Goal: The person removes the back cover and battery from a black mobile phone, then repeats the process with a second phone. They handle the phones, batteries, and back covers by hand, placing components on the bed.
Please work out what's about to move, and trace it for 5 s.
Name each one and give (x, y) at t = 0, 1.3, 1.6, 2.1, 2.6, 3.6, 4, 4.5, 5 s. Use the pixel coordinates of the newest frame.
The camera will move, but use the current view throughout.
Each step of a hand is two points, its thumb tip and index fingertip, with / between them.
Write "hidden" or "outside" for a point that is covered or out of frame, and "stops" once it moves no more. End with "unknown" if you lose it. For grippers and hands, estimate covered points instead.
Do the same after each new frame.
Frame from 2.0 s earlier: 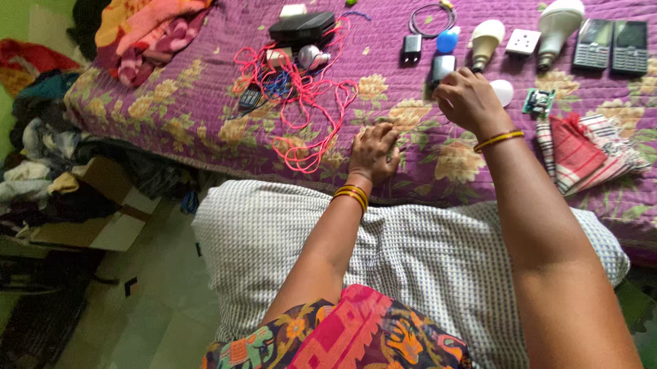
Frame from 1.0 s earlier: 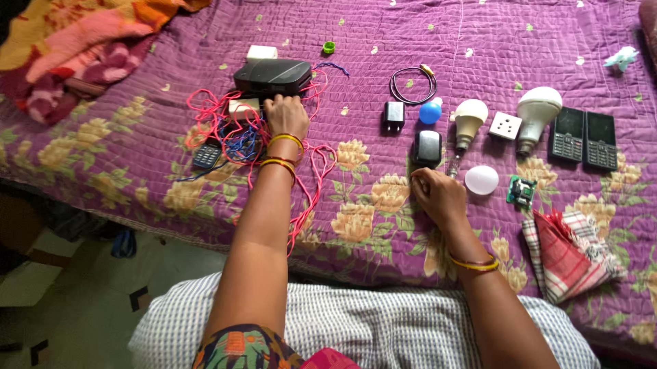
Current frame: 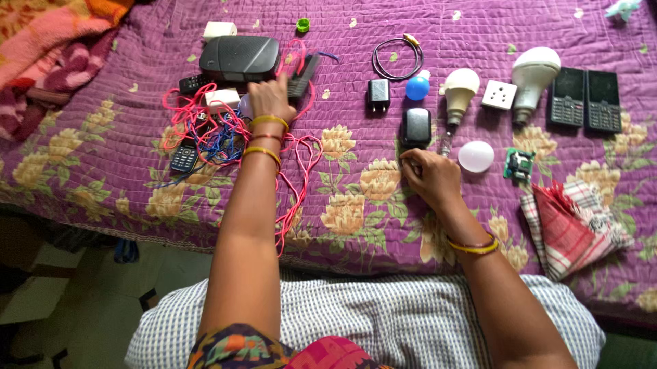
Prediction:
black mobile phone: (302, 79) (383, 139) (438, 170) (414, 170) (407, 189) (445, 158) (450, 171) (419, 184) (429, 183)
left hand: (289, 101)/(283, 79) (367, 156)/(356, 145) (401, 176)/(400, 146) (378, 139)/(393, 130) (408, 169)/(410, 148) (407, 164)/(411, 153) (413, 174)/(414, 168) (419, 177)/(410, 141) (425, 180)/(412, 146)
right hand: (403, 162)/(403, 157) (418, 156)/(415, 141) (470, 170)/(466, 156) (417, 184)/(427, 178) (404, 197)/(413, 187) (445, 179)/(450, 157) (461, 171)/(444, 158) (428, 191)/(411, 174) (436, 193)/(419, 178)

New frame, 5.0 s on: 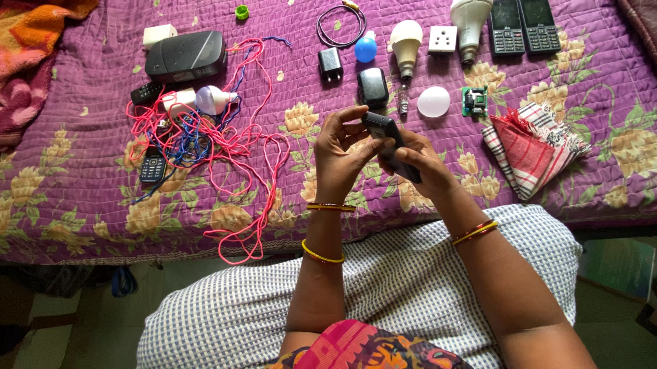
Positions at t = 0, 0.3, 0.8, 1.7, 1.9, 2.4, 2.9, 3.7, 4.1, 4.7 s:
black mobile phone: (392, 145) (393, 137) (393, 141) (388, 142) (389, 138) (397, 132) (397, 133) (407, 137) (405, 142) (387, 156)
black phone back cover: hidden hidden hidden hidden (380, 144) (393, 133) (390, 143) (358, 151) (353, 167) (365, 183)
flat phone battery: hidden hidden hidden hidden hidden hidden hidden (407, 132) (404, 136) (385, 152)
left hand: (386, 143)/(365, 111) (390, 146)/(369, 112) (400, 158)/(370, 106) (404, 156)/(362, 108) (406, 153)/(366, 112) (406, 147)/(377, 108) (418, 150)/(380, 131) (332, 120)/(323, 119) (343, 135)/(337, 128) (376, 144)/(371, 118)
right hand: (401, 153)/(383, 141) (387, 165)/(386, 133) (387, 170)/(385, 128) (381, 168)/(379, 140) (382, 166)/(378, 142) (381, 157)/(386, 122) (377, 155)/(377, 141) (425, 106)/(387, 117) (418, 108)/(393, 120) (394, 127)/(371, 138)

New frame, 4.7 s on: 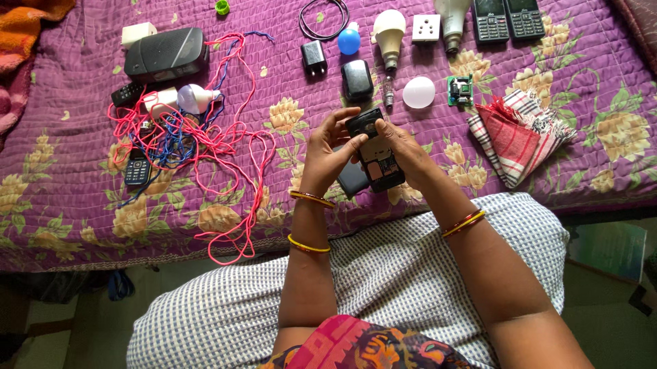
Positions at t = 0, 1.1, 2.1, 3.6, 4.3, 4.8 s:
black mobile phone: (376, 150) (357, 134) (358, 136) (367, 144) stops
flat phone battery: (374, 146) (356, 129) (357, 132) (364, 139) (358, 138) (354, 135)
left hand: (363, 138)/(358, 111) (352, 136)/(333, 101) (354, 135)/(337, 100) (375, 151)/(362, 102) (367, 148)/(353, 113) (355, 142)/(348, 112)
right hand: (381, 120)/(359, 132) (374, 133)/(363, 128) (377, 128)/(362, 127) (384, 123)/(373, 138) (369, 131)/(367, 146) (375, 125)/(368, 142)

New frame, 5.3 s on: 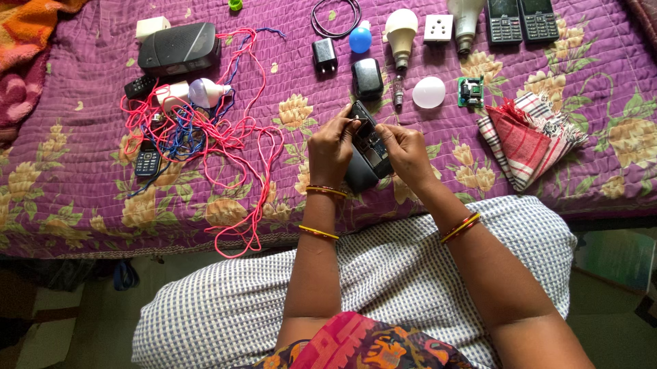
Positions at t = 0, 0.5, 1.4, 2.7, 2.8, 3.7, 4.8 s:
black mobile phone: (371, 139) (368, 135) (375, 135) (360, 125) (369, 117) (380, 136) (387, 126)
flat phone battery: (356, 123) (352, 122) (370, 122) hidden hidden (364, 123) hidden
left hand: (358, 120)/(354, 118) (348, 117)/(347, 105) (363, 125)/(369, 117) (338, 115)/(342, 114) (344, 118)/(345, 117) (357, 128)/(362, 126) (353, 120)/(343, 102)
right hand: (382, 127)/(374, 133) (379, 126)/(371, 124) (375, 131)/(375, 116) (357, 149)/(369, 104) (367, 143)/(377, 98) (400, 115)/(381, 118) (406, 108)/(392, 114)

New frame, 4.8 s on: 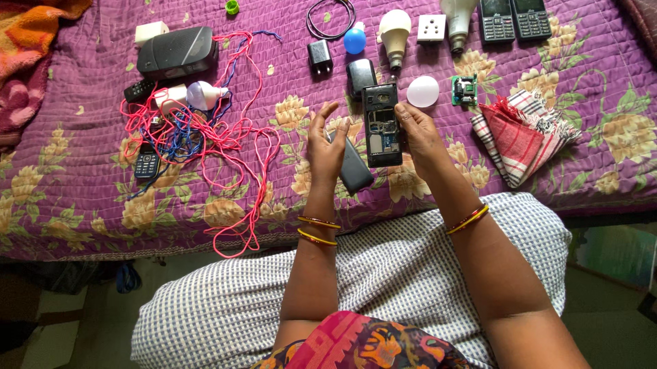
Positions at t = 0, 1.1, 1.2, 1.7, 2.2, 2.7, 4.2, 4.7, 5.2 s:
black mobile phone: (382, 125) (375, 122) (374, 123) (375, 124) (374, 125) (378, 124) (362, 116) (361, 114) (369, 118)
left hand: (348, 120)/(338, 102) (367, 133)/(355, 100) (365, 130)/(354, 102) (368, 131)/(356, 103) (362, 132)/(334, 97) (360, 134)/(338, 96) (345, 129)/(322, 93) (346, 127)/(321, 91) (352, 127)/(330, 92)
right hand: (400, 107)/(387, 113) (393, 121)/(383, 101) (391, 123)/(382, 102) (384, 125)/(383, 103) (387, 129)/(385, 100) (387, 128)/(393, 91) (627, 280)/(524, 294) (383, 136)/(374, 144) (389, 132)/(373, 129)

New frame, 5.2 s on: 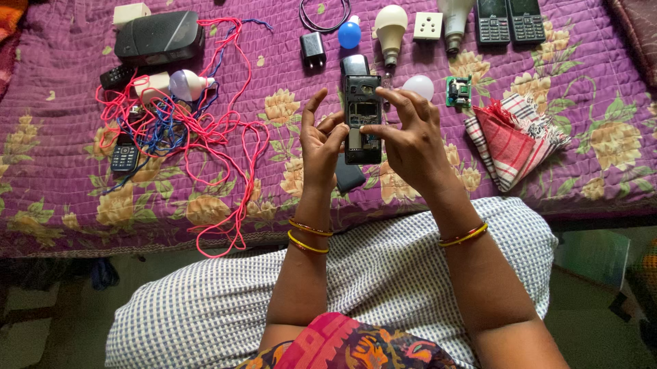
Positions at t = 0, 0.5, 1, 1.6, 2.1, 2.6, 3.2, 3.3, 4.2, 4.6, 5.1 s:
black mobile phone: (362, 119) (370, 102) (346, 98) (351, 114) (349, 104) (347, 108) (370, 120) (374, 123) (378, 136) (339, 129) (337, 143)
left hand: (345, 127)/(323, 89) (361, 124)/(335, 91) (361, 122)/(342, 96) (359, 144)/(341, 98) (339, 122)/(345, 96) (333, 114)/(345, 107) (357, 124)/(366, 110) (358, 125)/(367, 112) (364, 128)/(373, 122) (340, 123)/(360, 111) (335, 133)/(358, 143)
right hand: (382, 134)/(367, 130) (365, 140)/(369, 119) (368, 134)/(365, 112) (354, 143)/(367, 124) (353, 145)/(369, 124) (370, 125)/(374, 99) (382, 115)/(385, 93) (390, 110)/(394, 91) (391, 113)/(396, 92) (403, 103)/(395, 88) (404, 103)/(390, 99)

